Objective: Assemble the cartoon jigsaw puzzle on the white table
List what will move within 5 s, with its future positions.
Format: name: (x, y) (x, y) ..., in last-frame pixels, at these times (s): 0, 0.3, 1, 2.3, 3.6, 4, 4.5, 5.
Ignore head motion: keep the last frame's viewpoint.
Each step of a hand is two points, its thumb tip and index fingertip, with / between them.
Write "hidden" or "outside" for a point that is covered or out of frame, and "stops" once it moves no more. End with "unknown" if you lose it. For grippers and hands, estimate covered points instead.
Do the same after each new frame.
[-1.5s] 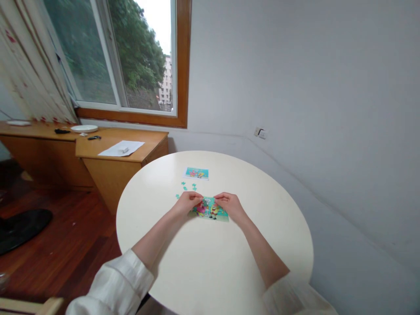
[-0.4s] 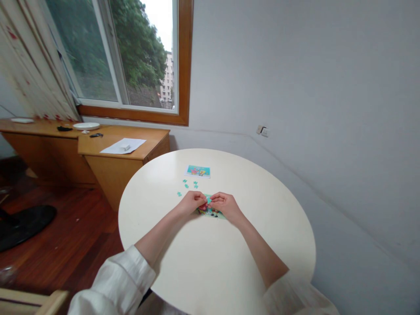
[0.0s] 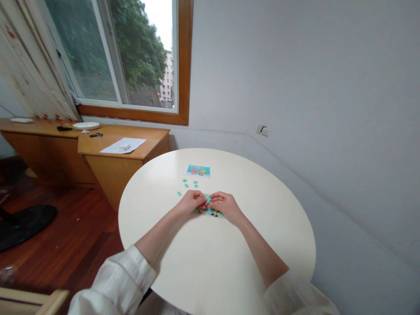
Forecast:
small turquoise puzzle piece: (208, 199) (208, 200) (209, 200) (209, 201) (208, 202) (207, 201) (207, 203) (198, 194)
left hand: (211, 199)/(205, 202) (211, 201)/(206, 204) (210, 200)/(205, 203) (209, 202)/(206, 205) (209, 202)/(206, 205) (209, 200)/(205, 202) (209, 202)/(206, 204) (201, 193)/(194, 195)

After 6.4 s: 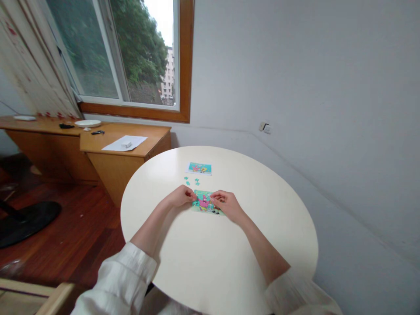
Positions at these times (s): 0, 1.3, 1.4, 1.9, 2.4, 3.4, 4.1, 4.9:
left hand: (196, 200)/(195, 202) (193, 189)/(192, 191) (193, 189)/(192, 190) (196, 192)/(192, 193) (193, 196)/(192, 196) (190, 190)/(190, 192) (182, 189)/(180, 186) (185, 191)/(188, 195)
right hand: (210, 200)/(211, 199) (207, 206)/(204, 200) (206, 210)/(202, 200) (207, 214)/(200, 208) (208, 215)/(200, 209) (207, 215)/(200, 209) (203, 216)/(202, 200) (204, 214)/(202, 200)

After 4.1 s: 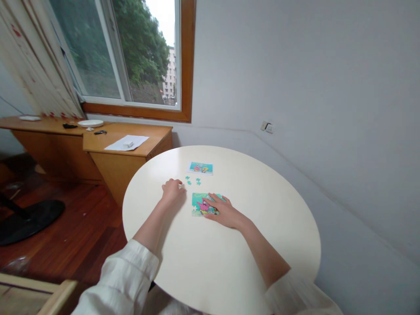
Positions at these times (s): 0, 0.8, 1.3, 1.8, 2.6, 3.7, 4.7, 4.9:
small turquoise puzzle piece: (190, 183) (189, 184) (192, 186) (195, 185) (201, 191) (229, 186) (228, 196) (228, 196)
left hand: (183, 189)/(182, 185) (187, 191)/(190, 194) (188, 192)/(193, 188) (194, 186)/(193, 187) (202, 189)/(198, 188) (205, 198)/(205, 196) (208, 204)/(209, 199) (208, 205)/(209, 199)
right hand: (205, 216)/(204, 199) (206, 213)/(204, 199) (209, 206)/(207, 198) (211, 204)/(208, 197) (212, 200)/(208, 197) (230, 184)/(231, 187) (229, 197)/(227, 198) (229, 197)/(227, 199)

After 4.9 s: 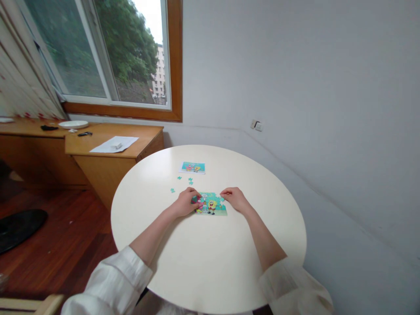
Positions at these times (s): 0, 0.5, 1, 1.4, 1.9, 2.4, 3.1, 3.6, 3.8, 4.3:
small turquoise puzzle piece: (173, 190) (173, 190) (173, 190) (173, 190) (173, 190) (175, 186) (188, 187) (197, 192) (200, 195) (204, 196)
left hand: (200, 204)/(202, 198) (200, 204)/(202, 199) (200, 204)/(201, 199) (179, 185)/(182, 184) (173, 192)/(171, 189) (174, 191)/(176, 187) (190, 188)/(188, 187) (200, 195)/(196, 195) (203, 197)/(198, 196) (205, 199)/(199, 197)
right hand: (221, 196)/(220, 197) (220, 196)/(220, 197) (221, 197)/(220, 197) (220, 198)/(219, 195) (220, 198)/(219, 195) (220, 198)/(219, 196) (221, 195)/(219, 196) (218, 191)/(215, 191) (209, 196)/(207, 193) (205, 198)/(205, 197)

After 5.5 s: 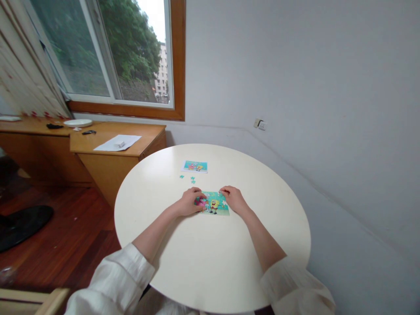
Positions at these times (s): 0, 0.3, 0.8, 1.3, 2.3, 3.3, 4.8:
right hand: (222, 192)/(218, 194) (221, 192)/(217, 193) (221, 192)/(218, 193) (222, 192)/(218, 193) (227, 193)/(221, 197) (227, 190)/(222, 186) (223, 193)/(225, 184)

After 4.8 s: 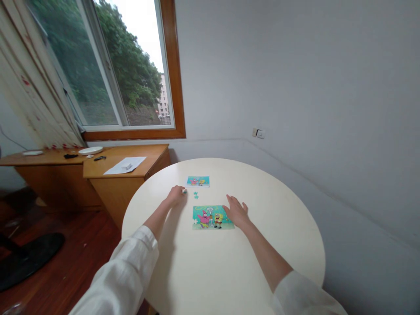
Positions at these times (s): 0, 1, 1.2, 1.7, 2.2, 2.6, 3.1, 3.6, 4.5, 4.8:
small turquoise puzzle piece: (184, 191) (183, 190) (181, 190) (176, 190) (185, 195) (190, 199) (194, 209) (195, 215) stops
left hand: (182, 194)/(184, 190) (182, 193)/(183, 193) (179, 192)/(181, 192) (175, 188)/(177, 189) (188, 195)/(185, 193) (192, 197)/(189, 198) (195, 209)/(193, 210) (196, 219)/(195, 219) stops

